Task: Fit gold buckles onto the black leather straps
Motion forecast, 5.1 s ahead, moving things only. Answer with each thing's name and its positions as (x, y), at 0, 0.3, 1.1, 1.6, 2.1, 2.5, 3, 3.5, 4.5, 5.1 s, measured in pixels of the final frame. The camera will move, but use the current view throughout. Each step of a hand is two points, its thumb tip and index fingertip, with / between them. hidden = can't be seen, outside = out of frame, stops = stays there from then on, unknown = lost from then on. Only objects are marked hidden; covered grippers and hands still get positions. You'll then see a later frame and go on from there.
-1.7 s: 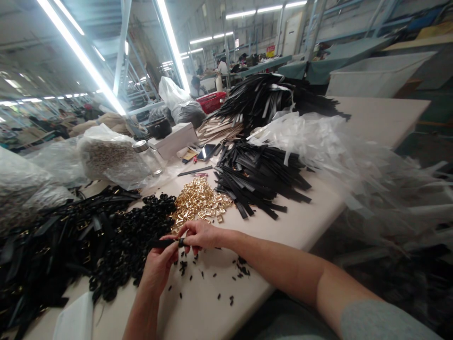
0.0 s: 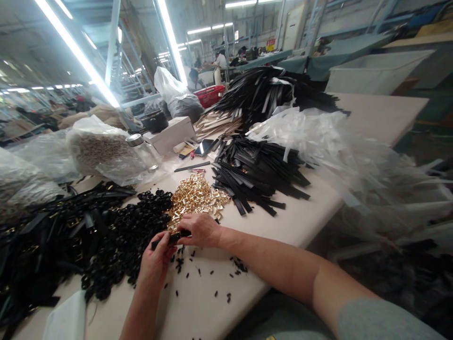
black leather strap with gold buckle: (173, 238) (173, 237) (168, 237) (172, 238) (171, 233) (171, 235) (173, 236) (170, 248) (177, 251) (176, 251)
left hand: (171, 234)/(169, 233) (162, 232)/(167, 230) (162, 239)/(161, 233) (173, 240)/(171, 233) (173, 237)/(168, 229) (173, 236)/(168, 232) (176, 236)/(172, 237) (173, 247)/(168, 245) (173, 253)/(177, 251) (173, 257)/(174, 260)
right hand: (175, 244)/(179, 233) (173, 246)/(177, 233) (177, 235)/(177, 237) (179, 234)/(181, 239) (183, 229)/(183, 234) (178, 234)/(176, 226) (179, 240)/(176, 238) (175, 237)/(173, 236) (178, 238)/(173, 231) (176, 242)/(167, 228)

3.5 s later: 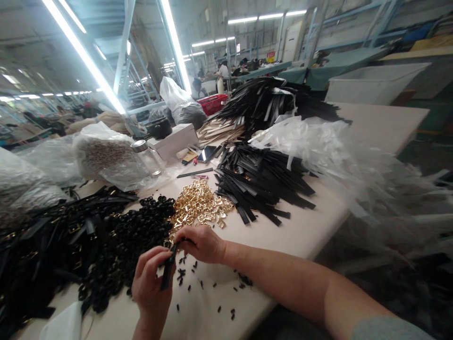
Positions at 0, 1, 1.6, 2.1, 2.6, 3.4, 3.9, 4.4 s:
black leather strap with gold buckle: (171, 258) (179, 261) (179, 261) (175, 261) (161, 259) (163, 258) (168, 257) (182, 257)
left hand: (175, 257)/(170, 255) (175, 263)/(179, 261) (175, 268)/(176, 271) (171, 268)/(173, 271) (145, 251)/(131, 243) (149, 249)/(134, 238) (132, 248)/(142, 246) (164, 246)/(166, 246)
right hand: (177, 246)/(175, 244) (180, 246)/(175, 239) (178, 251)/(169, 236) (175, 255)/(167, 235) (176, 237)/(169, 238) (172, 249)/(165, 246) (178, 254)/(168, 247) (169, 255)/(176, 259)

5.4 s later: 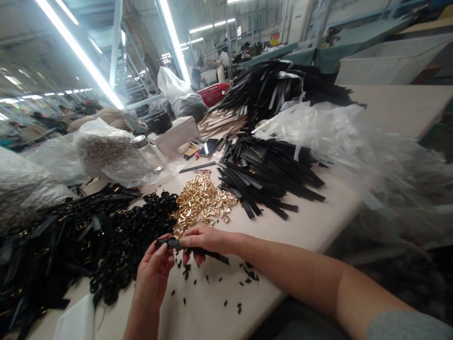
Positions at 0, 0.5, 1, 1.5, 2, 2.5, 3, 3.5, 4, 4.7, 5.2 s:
left hand: (168, 244)/(167, 236) (162, 243)/(160, 235) (168, 243)/(165, 235) (165, 242)/(162, 235) (171, 243)/(167, 235) (171, 243)/(168, 236) (176, 245)/(169, 237) (180, 244)/(171, 238) stops
right hand: (176, 244)/(181, 252) (181, 248)/(180, 241) (180, 247)/(176, 240) (189, 250)/(176, 241) (177, 246)/(181, 242) (180, 245)/(181, 243) (178, 247)/(181, 244) (182, 249)/(181, 245) stops

